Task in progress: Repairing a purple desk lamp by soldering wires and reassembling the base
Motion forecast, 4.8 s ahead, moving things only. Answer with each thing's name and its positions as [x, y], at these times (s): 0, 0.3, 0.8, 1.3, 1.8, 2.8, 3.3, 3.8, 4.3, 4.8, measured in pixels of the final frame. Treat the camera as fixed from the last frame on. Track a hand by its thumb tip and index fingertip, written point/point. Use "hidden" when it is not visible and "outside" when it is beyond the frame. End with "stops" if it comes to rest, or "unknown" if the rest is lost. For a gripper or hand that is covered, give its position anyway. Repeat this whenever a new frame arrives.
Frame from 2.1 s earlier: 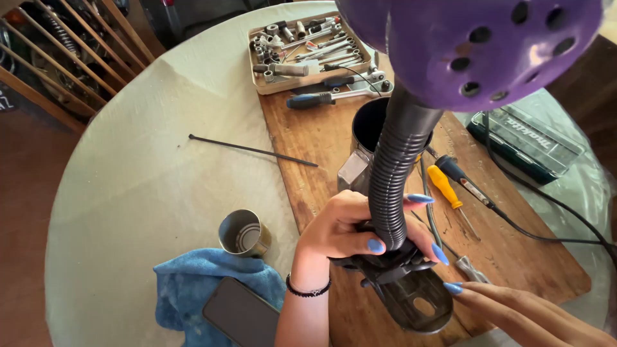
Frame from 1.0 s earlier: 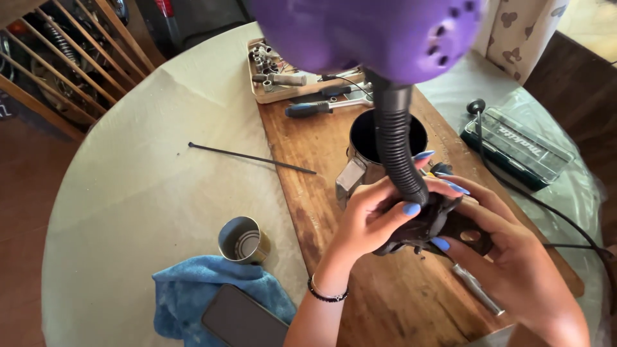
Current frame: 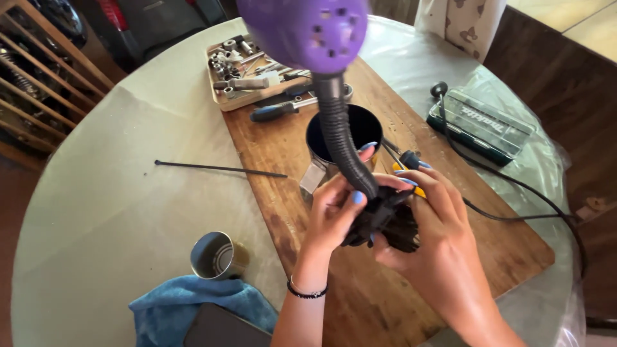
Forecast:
purple gooseneck desk lamp: [335, 123] [316, 120] [352, 137] [350, 140] [353, 146] [313, 138] [281, 145] [286, 151] [282, 147] [278, 134]
left hand: [364, 192]/[375, 153] [342, 190]/[355, 139] [348, 205]/[384, 160] [346, 201]/[384, 156] [353, 222]/[395, 166] [326, 183]/[334, 137] [276, 195]/[306, 138] [280, 212]/[316, 154] [282, 210]/[312, 148] [295, 182]/[295, 131]
right hand: [381, 236]/[400, 192] [394, 275]/[410, 210] [402, 316]/[419, 269] [421, 294]/[404, 286] [470, 325]/[447, 291] [392, 312]/[411, 209] [393, 283]/[364, 247] [382, 288]/[375, 274] [384, 279]/[378, 267] [372, 254]/[354, 237]

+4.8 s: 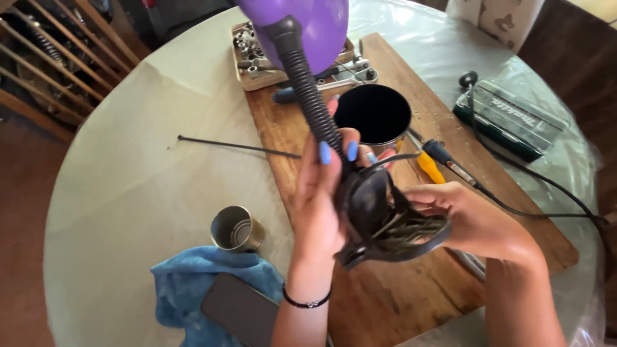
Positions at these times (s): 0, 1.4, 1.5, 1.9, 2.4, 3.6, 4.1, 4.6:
purple gooseneck desk lamp: [313, 106] [305, 118] [309, 117] [303, 118] [305, 119] [357, 135] [351, 135] [362, 139]
left hand: [331, 152]/[331, 104] [302, 167]/[331, 109] [303, 175]/[337, 114] [297, 177]/[331, 116] [304, 175]/[333, 114] [354, 201]/[387, 131] [352, 205]/[385, 132] [360, 204]/[396, 136]
right hand: [397, 233]/[379, 216] [418, 264]/[396, 234] [411, 271]/[394, 245] [407, 259]/[396, 246] [407, 256]/[404, 248] [409, 243]/[405, 219] [416, 247]/[417, 226] [421, 254]/[418, 228]

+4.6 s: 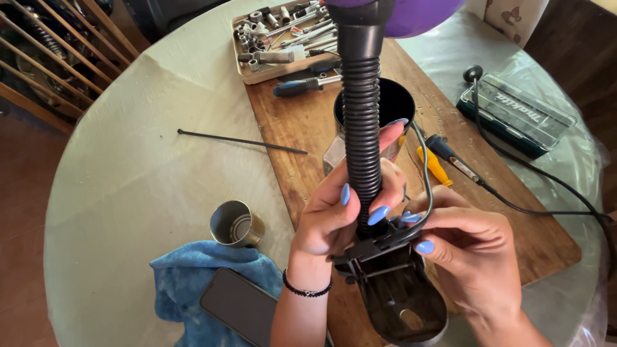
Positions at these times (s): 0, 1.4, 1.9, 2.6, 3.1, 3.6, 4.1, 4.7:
purple gooseneck desk lamp: [362, 130] [353, 127] [358, 131] [399, 132] [420, 139] [420, 141] [460, 147] [487, 154]
left hand: [358, 195]/[396, 127] [345, 192]/[392, 122] [352, 205]/[398, 131] [404, 211]/[421, 138] [429, 224]/[437, 219] [425, 221]/[438, 217] [435, 234]/[439, 167] [437, 237]/[435, 175]
right hand: [420, 247]/[417, 221] [454, 231]/[407, 217] [437, 242]/[435, 223] [430, 290]/[465, 214] [446, 255]/[467, 202] [439, 264]/[463, 205] [450, 271]/[460, 213] [449, 265]/[460, 214]

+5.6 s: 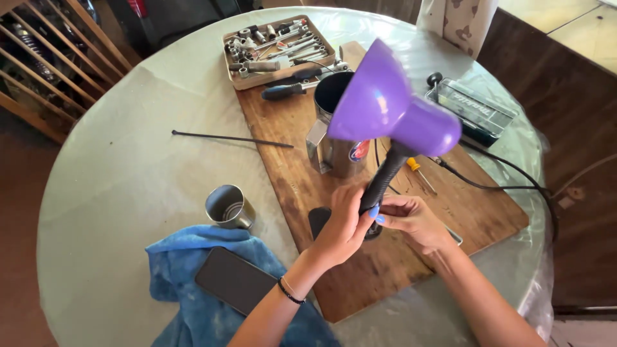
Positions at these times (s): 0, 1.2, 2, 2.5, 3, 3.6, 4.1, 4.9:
purple gooseneck desk lamp: [393, 162] [377, 169] [378, 171] [377, 170] [377, 168] [374, 168] [376, 167] [381, 165]
soldering iron with blue handle: [436, 160] [436, 160] [436, 160] [436, 160] [436, 160] [436, 160] [436, 160] [445, 142]
left hand: [378, 210]/[371, 186] [372, 239]/[357, 206] [370, 239]/[360, 209] [370, 239]/[364, 211] [372, 238]/[360, 221] [367, 238]/[362, 216] [369, 239]/[367, 214] [370, 238]/[358, 218]
right hand: [371, 222]/[370, 208] [370, 224]/[368, 221] [372, 223]/[368, 211] [371, 222]/[376, 221] [372, 221]/[371, 225] [445, 162]/[443, 154] [424, 180]/[418, 190] [450, 135]/[455, 143]

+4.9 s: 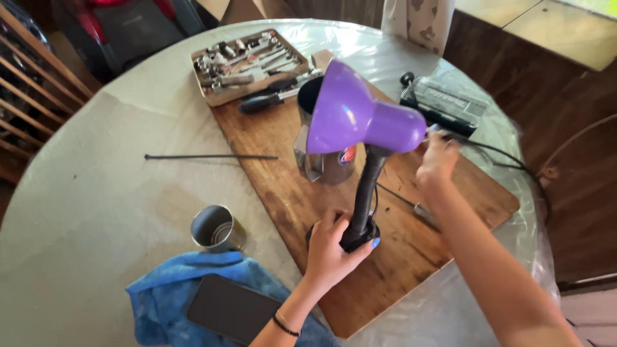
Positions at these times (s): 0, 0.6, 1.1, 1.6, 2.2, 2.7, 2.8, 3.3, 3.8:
purple gooseneck desk lamp: [374, 164] [374, 168] [376, 168] [376, 167] [376, 169] [360, 172] [356, 172] [358, 171] [351, 186]
soldering iron with blue handle: [432, 135] [469, 167] [439, 191] [442, 193] [469, 172] [420, 173] stops
left hand: [374, 241]/[358, 222] [373, 240]/[362, 217] [374, 239]/[364, 214] [374, 240]/[364, 213] [375, 240]/[362, 219] [371, 244]/[343, 219] [368, 244]/[340, 218] [367, 242]/[341, 220] [362, 248]/[341, 222]
right hand: [433, 129]/[439, 136] [489, 159]/[495, 150] [459, 177]/[470, 174] [461, 180]/[472, 172] [502, 159]/[499, 163] [444, 168]/[423, 176] [440, 166]/[423, 177] [480, 191]/[470, 209] [412, 83]/[412, 85]

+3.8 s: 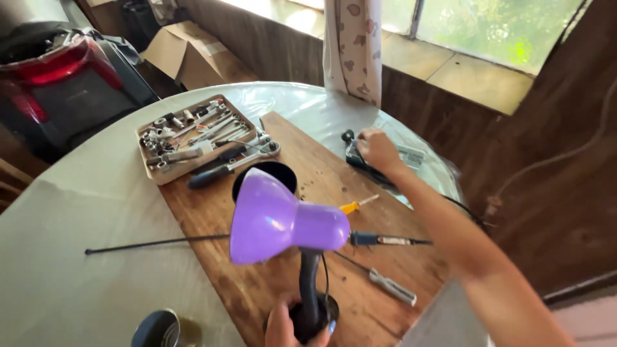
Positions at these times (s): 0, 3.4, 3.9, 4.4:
black power plug with cord: [348, 136] outside outside hidden
right hand: [357, 140]/[358, 141] outside outside outside

